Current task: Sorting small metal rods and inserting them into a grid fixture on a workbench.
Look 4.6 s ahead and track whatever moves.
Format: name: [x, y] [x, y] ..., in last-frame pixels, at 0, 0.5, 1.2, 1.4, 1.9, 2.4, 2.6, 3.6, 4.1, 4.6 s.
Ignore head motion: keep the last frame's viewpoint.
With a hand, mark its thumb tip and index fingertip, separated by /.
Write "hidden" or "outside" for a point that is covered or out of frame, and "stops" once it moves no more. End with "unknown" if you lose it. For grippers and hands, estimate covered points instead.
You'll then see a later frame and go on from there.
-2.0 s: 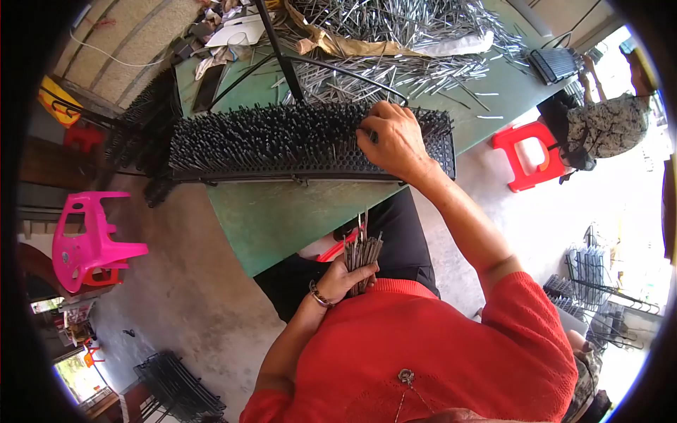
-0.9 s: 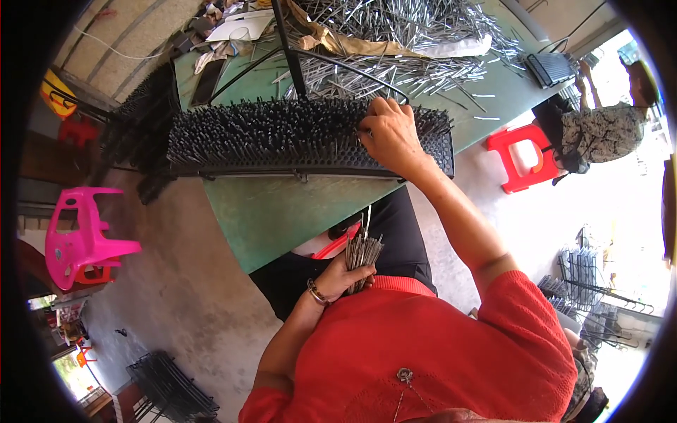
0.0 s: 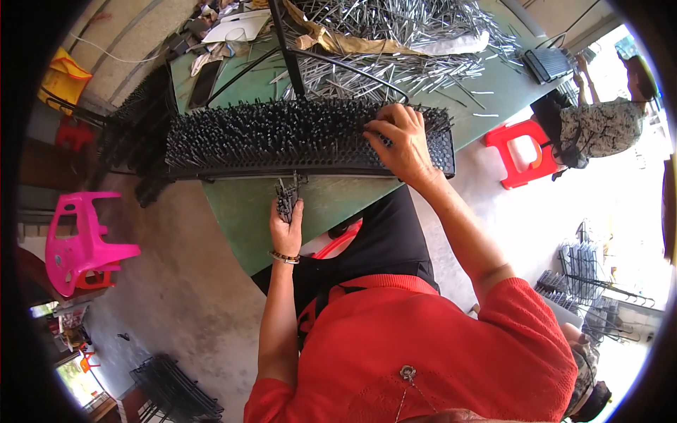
bundle of thin metal rods: [287, 202] [355, 215] [377, 212] [375, 207] [378, 211] [377, 210] [375, 206] [367, 209] stops
small pinch of metal rods: hidden hidden [393, 170] [398, 127] hidden hidden hidden hidden hidden hidden
left hand: [299, 201]/[293, 199] [372, 221]/[376, 220] [391, 222]/[393, 223] [388, 216]/[391, 209] [390, 219]/[394, 216] [391, 217]/[394, 207] [389, 212]/[391, 204] [381, 215]/[384, 207] stops
right hand: [372, 137]/[372, 127] [374, 174]/[369, 173] [397, 150]/[390, 149] [412, 111]/[407, 108] [392, 124]/[390, 112] [382, 139]/[377, 124] [387, 131]/[383, 119] [379, 109]/[376, 99] [381, 106]/[377, 96] [372, 118]/[370, 106]

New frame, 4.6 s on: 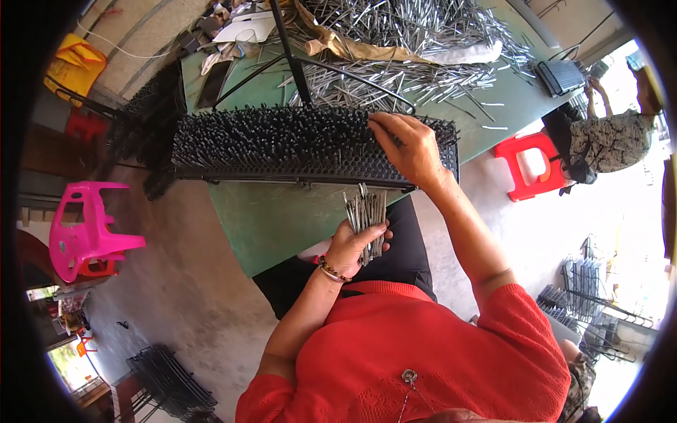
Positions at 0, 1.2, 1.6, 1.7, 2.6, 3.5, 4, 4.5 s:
bundle of thin metal rods: [367, 220] [380, 206] [384, 204] [382, 203] [382, 209] [382, 203] [386, 208] [385, 207]
small pinch of metal rods: hidden hidden [404, 203] [409, 195] [415, 132] hidden hidden hidden
small pinch of metal rods: hidden hidden hidden hidden hidden [402, 184] [422, 151] [423, 137]
left hand: [382, 227]/[383, 222] [395, 207]/[400, 197] [398, 207]/[403, 199] [398, 204]/[401, 198] [398, 212]/[401, 205] [397, 205]/[400, 197] [402, 211]/[404, 204] [402, 212]/[402, 203]
right hand: [377, 129]/[374, 117] [401, 170]/[404, 158] [406, 181]/[406, 177] [411, 174]/[410, 171] [423, 132]/[424, 122] [411, 160]/[411, 150] [437, 139]/[436, 130] [425, 135]/[432, 124]

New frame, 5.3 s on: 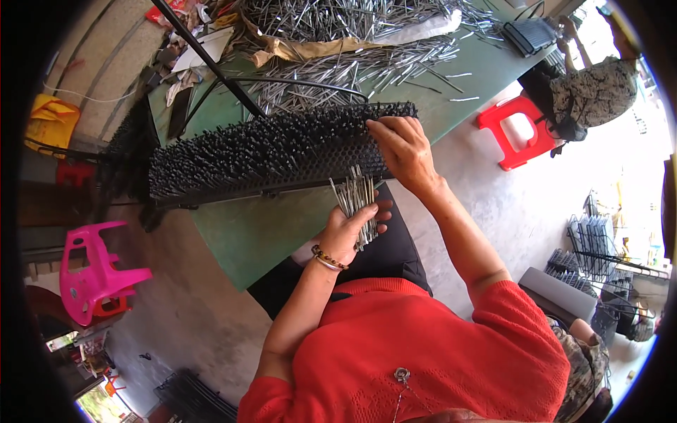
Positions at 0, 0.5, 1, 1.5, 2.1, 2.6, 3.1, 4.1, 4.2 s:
bundle of thin metal rods: [358, 204] [359, 201] [358, 198] [362, 205] [362, 205] [365, 206] [368, 207] [373, 206] [374, 206]
small pinch of metal rods: hidden [375, 193] [393, 155] [390, 118] [386, 124] [392, 124] hidden hidden hidden
right hand: [378, 141]/[369, 125] [368, 180]/[379, 185] [407, 127]/[401, 121] [403, 115]/[400, 106] [398, 122]/[394, 113] [405, 122]/[402, 113] [391, 129]/[386, 114] stops

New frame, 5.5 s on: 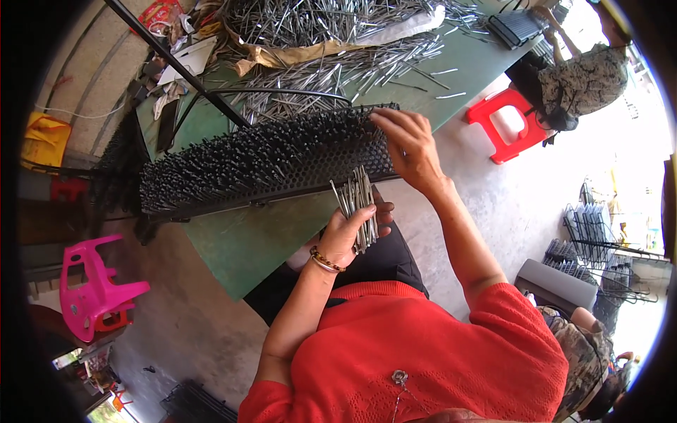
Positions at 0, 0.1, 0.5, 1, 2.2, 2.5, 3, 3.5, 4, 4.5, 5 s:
bundle of thin metal rods: [358, 206] [359, 202] [369, 202] [371, 202] [368, 203] [369, 205] [369, 203] [369, 203] [371, 204] [370, 203] [374, 199]
small pinch of metal rods: hidden hidden [388, 176] [395, 116] hidden hidden hidden hidden hidden hidden hidden
left hand: [372, 208]/[378, 199] [374, 206]/[380, 196] [384, 206]/[389, 197] [387, 205]/[390, 199] [385, 208]/[386, 199] [385, 209]/[388, 201] [385, 210]/[389, 201] [385, 211]/[388, 202] [387, 212]/[388, 201] [385, 210]/[388, 201] [390, 203]/[395, 193]
right hand: [386, 138]/[378, 120] [385, 152]/[384, 138] [386, 175]/[386, 176] [402, 113]/[406, 103] [383, 129]/[377, 109] [384, 130]/[378, 113] [391, 128]/[385, 114] [396, 127]/[401, 120] [395, 119]/[401, 116] [394, 121]/[394, 113] [387, 171]/[395, 180]

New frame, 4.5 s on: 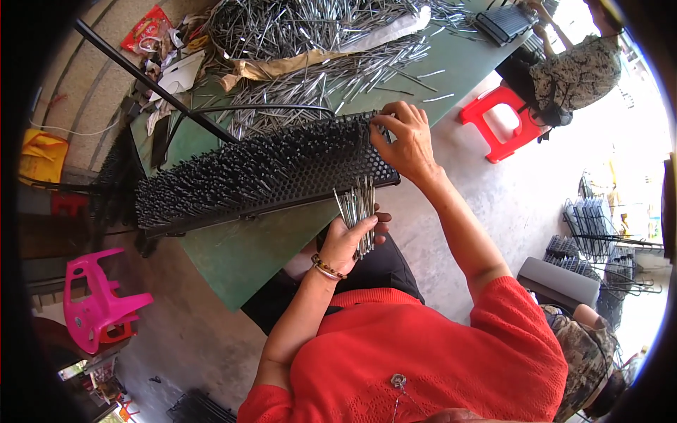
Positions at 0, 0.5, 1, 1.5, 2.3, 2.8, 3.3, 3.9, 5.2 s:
small pinch of metal rods: hidden [376, 190] [386, 130] [374, 131] hidden hidden [385, 129] hidden hidden
right hand: [377, 129]/[377, 121] [371, 180]/[381, 188] [395, 120]/[397, 110] [382, 131]/[380, 117] [366, 135]/[356, 121] [365, 137]/[357, 127] [396, 119]/[392, 108] [367, 131]/[368, 124] [371, 135]/[370, 127]

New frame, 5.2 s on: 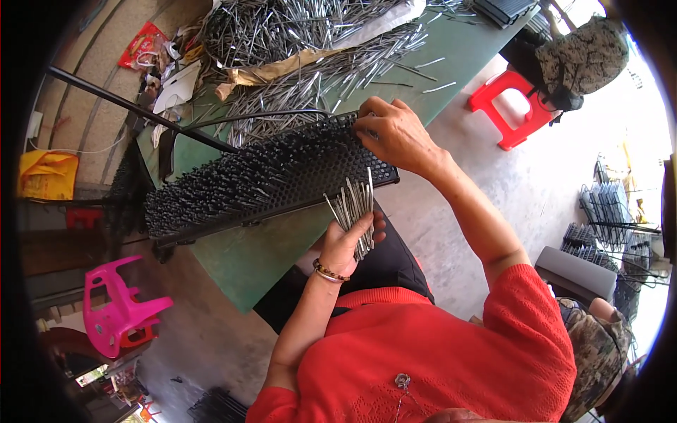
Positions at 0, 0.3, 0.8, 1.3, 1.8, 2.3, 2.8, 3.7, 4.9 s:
small pinch of metal rods: hidden [364, 185] [375, 163] [367, 125] [365, 132] [363, 136] [361, 122] hidden hidden
right hand: [365, 133]/[363, 125] [362, 174]/[370, 169] [381, 139]/[382, 137] [374, 119]/[372, 111] [369, 137]/[364, 126] [367, 138]/[361, 127] [362, 115]/[359, 84] [352, 137]/[345, 120] [374, 138]/[370, 130]

